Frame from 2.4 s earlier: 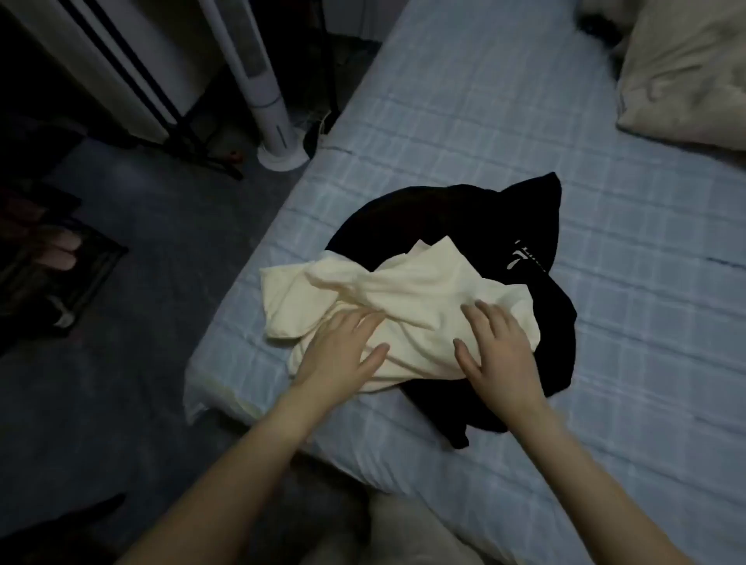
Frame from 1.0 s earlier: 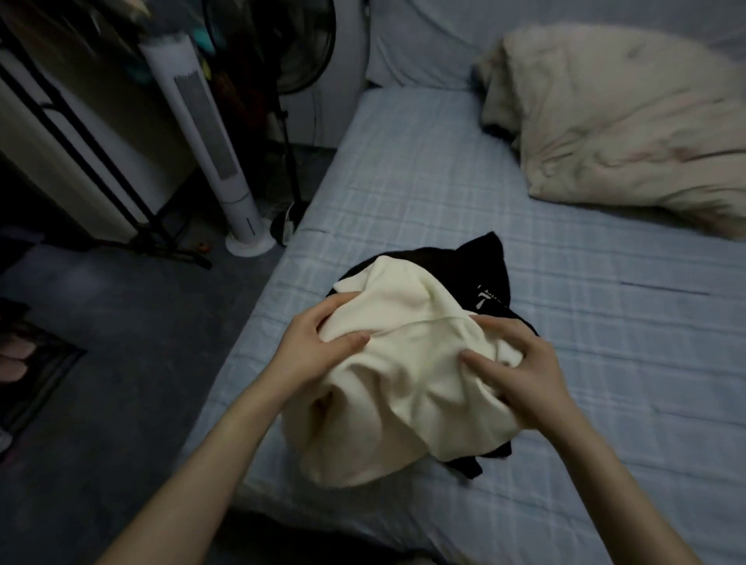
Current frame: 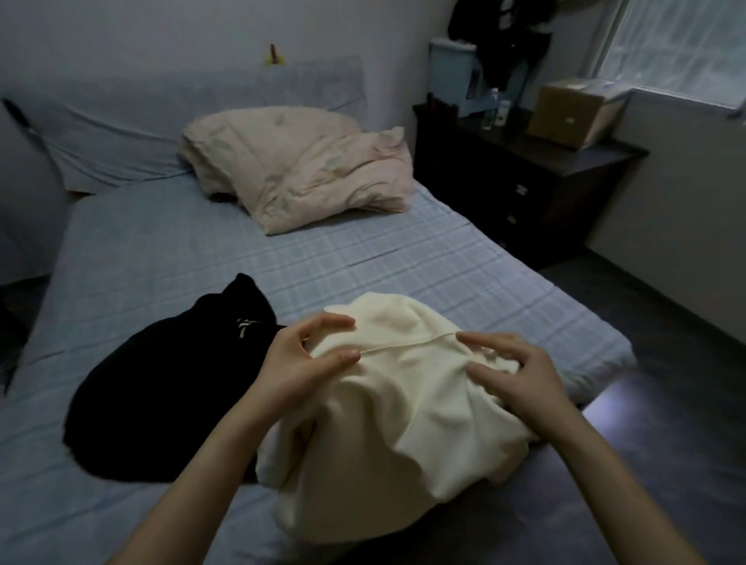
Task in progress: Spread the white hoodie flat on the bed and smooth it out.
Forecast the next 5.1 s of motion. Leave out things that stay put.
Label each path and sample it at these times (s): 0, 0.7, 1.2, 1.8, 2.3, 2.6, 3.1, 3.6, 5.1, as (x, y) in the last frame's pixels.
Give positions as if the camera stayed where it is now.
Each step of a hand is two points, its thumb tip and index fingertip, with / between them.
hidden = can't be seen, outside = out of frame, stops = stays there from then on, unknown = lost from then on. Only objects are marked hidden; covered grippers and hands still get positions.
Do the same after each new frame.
white hoodie: (390, 414) (527, 333) (461, 286) (443, 322) (448, 336) (454, 345) (447, 347) (462, 307) (429, 291)
left hand: (359, 354)/(354, 325) (473, 311)/(466, 292) (426, 287)/(418, 274) (410, 320)/(394, 311) (419, 342)/(402, 335) (432, 366)/(414, 355) (411, 366)/(382, 386) (437, 309)/(410, 303) (429, 305)/(420, 299)
right hand: (464, 371)/(459, 338) (566, 291)/(562, 267) (482, 264)/(475, 251) (462, 309)/(458, 298) (417, 326)/(404, 321) (434, 348)/(417, 334) (409, 347)/(393, 343) (450, 298)/(441, 295) (436, 299)/(428, 292)

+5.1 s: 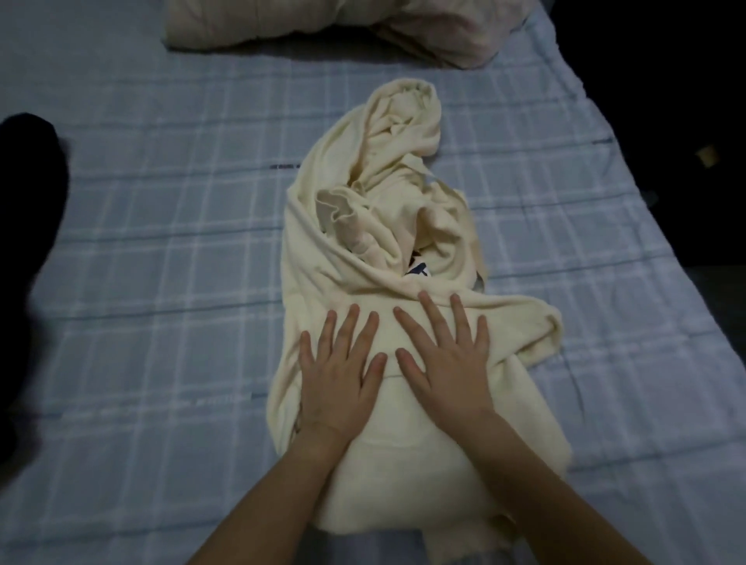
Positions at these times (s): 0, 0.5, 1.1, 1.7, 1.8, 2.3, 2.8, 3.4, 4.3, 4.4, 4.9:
white hoodie: (396, 315) (406, 326) (400, 337) (200, 367) (144, 382) (164, 380) (339, 333) (357, 347) (303, 443) (299, 422) (311, 395)
left hand: (380, 352)/(374, 317) (516, 346)/(517, 315) (419, 298)/(440, 278) (37, 366)/outside outside (7, 431)/(5, 383) (331, 438)/(332, 391) (328, 512)/(278, 472) outside/(122, 544) outside/(124, 532) outside/(266, 560)
right hand: (400, 349)/(398, 310) (544, 381)/(567, 335) (510, 381)/(523, 322) (83, 394)/(105, 332) outside (77, 412)/(71, 354) (377, 419)/(383, 374) (482, 450)/(484, 393) (504, 558)/(490, 535) outside/(454, 529) outside/(462, 507)

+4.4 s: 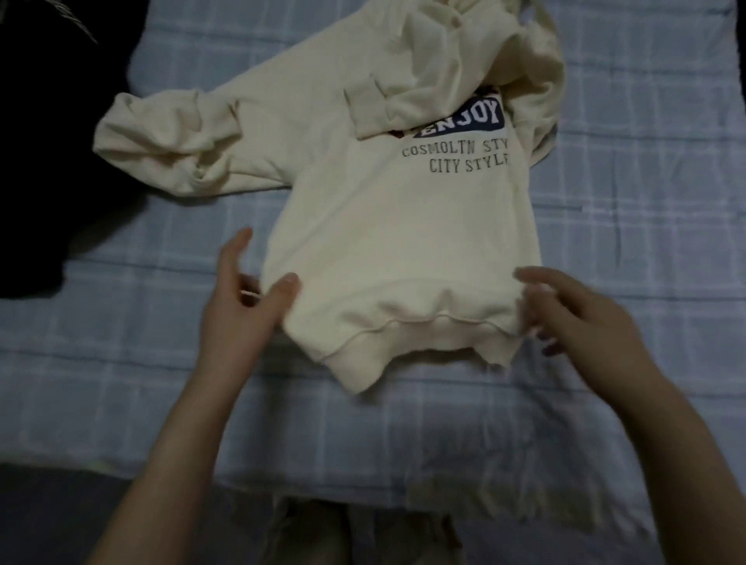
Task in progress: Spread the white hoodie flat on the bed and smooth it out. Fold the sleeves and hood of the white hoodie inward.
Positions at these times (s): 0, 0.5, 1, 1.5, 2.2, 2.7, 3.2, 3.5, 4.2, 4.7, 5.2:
white hoodie: (408, 157) (405, 164) (400, 217) (401, 218) (399, 239) (403, 234) (393, 238) (395, 236) (430, 225) (562, 216) (595, 217)
left hand: (290, 278)/(252, 232) (360, 347)/(347, 291) (279, 376)/(269, 324) (300, 397)/(290, 324) (365, 328)/(368, 271) (391, 299)/(398, 260) (387, 300)/(397, 258) (363, 221)/(361, 184) (439, 173)/(428, 123) (745, 196)/(733, 145) outside
right hand: (522, 289)/(509, 274) (475, 325)/(508, 281) (449, 387)/(480, 344) (465, 377)/(489, 317) (488, 337)/(507, 291) (470, 255)/(479, 213) (425, 210)/(419, 180) (428, 208)/(421, 172) (510, 186)/(508, 148) outside outside

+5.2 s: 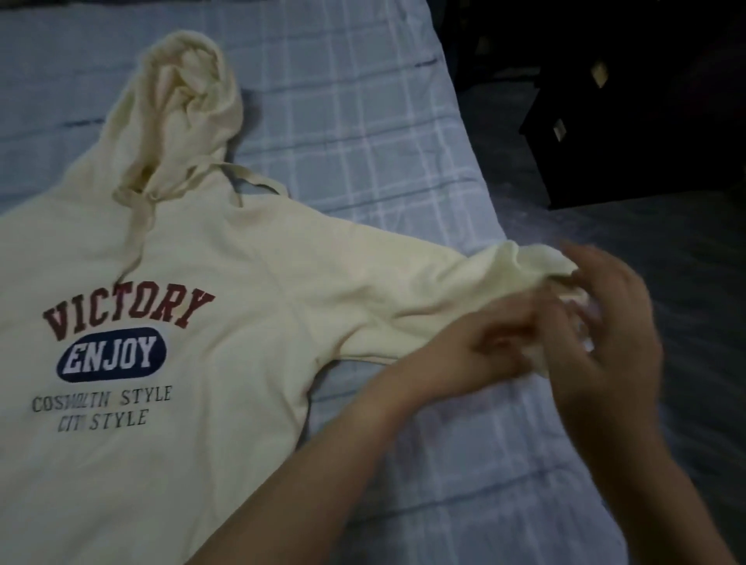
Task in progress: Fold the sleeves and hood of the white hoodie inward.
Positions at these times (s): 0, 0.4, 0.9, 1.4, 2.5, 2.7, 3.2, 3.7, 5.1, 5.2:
white hoodie: (134, 373) (114, 377) (114, 376) (147, 373) (203, 360) (204, 363) (137, 379) (101, 388) (108, 377) (95, 372)
left hand: (519, 351)/(539, 308) (325, 383)/(326, 350) (321, 385)/(336, 355) (359, 300)/(356, 266) (355, 299)/(356, 264) (355, 300)/(355, 265) (345, 292)/(354, 260) (102, 315)/(115, 279) (210, 294)/(224, 272) (220, 246)/(228, 240)
right hand: (550, 294)/(561, 250) (389, 351)/(383, 321) (403, 363)/(397, 334) (409, 296)/(406, 261) (522, 339)/(586, 312) (530, 349)/(572, 310) (497, 334)/(530, 280) (184, 333)/(214, 262) (287, 323)/(301, 282) (310, 301)/(322, 267)

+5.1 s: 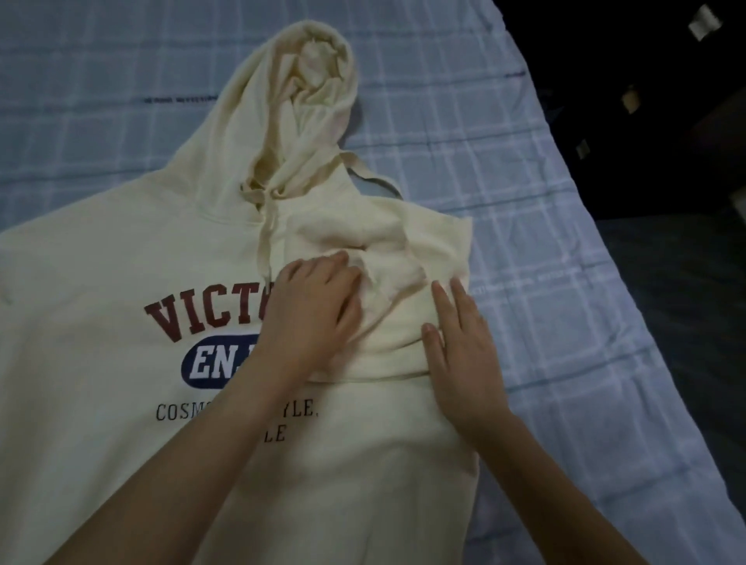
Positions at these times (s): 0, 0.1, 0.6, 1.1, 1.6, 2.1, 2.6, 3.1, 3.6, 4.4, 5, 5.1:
white hoodie: (245, 379) (242, 373) (276, 356) (263, 362) (248, 375) (249, 378) (243, 378) (239, 374) (242, 381) (118, 383) outside outside
left hand: (356, 292)/(356, 269) (377, 242)/(375, 236) (448, 199)/(445, 202) (395, 293)/(385, 264) (405, 357)/(400, 314) (357, 284)/(338, 248) (322, 281)/(313, 236) (341, 302)/(334, 262) (293, 302)/(303, 266) outside outside outside
right hand: (428, 324)/(439, 282) (459, 301)/(466, 268) (461, 322)/(478, 308) (447, 267)/(446, 244) (474, 317)/(479, 297) (391, 302)/(394, 260) (372, 290)/(376, 243) (361, 296)/(361, 256) (355, 299)/(365, 256) (99, 359)/(105, 312) outside outside

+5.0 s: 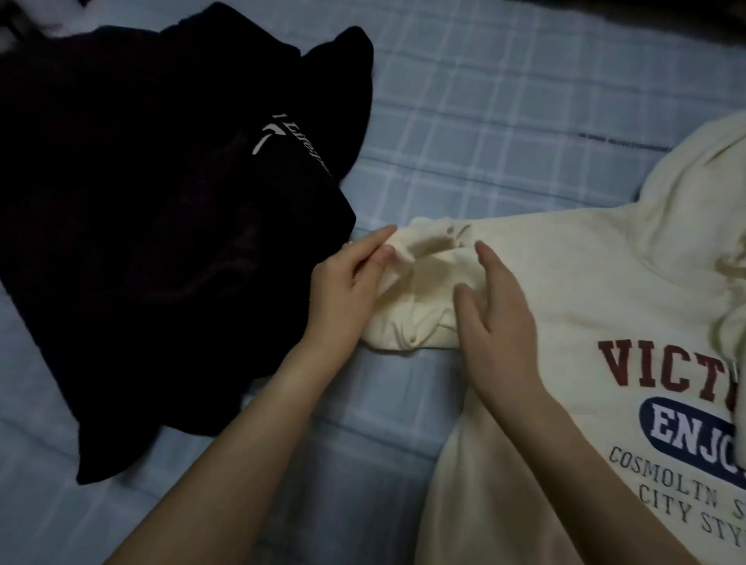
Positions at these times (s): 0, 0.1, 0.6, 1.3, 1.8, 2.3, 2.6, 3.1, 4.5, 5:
white hoodie: (629, 408) (617, 397) (469, 330) (388, 339) (431, 341) (522, 384) (684, 468) (708, 467) (684, 454) (698, 453)
left hand: (385, 249)/(392, 228) (347, 217)/(357, 193) (130, 244)/(129, 213) (150, 286)/(119, 257) (114, 315)/(56, 299) (262, 298)/(201, 219) (499, 327)/(499, 235) outside (701, 308)/(684, 274) outside
right hand: (462, 285)/(480, 245) (406, 249)/(430, 210) (286, 252)/(287, 197) (227, 360)/(186, 331) (254, 308)/(249, 258) (404, 341)/(408, 282) (637, 391)/(640, 334) outside outside outside

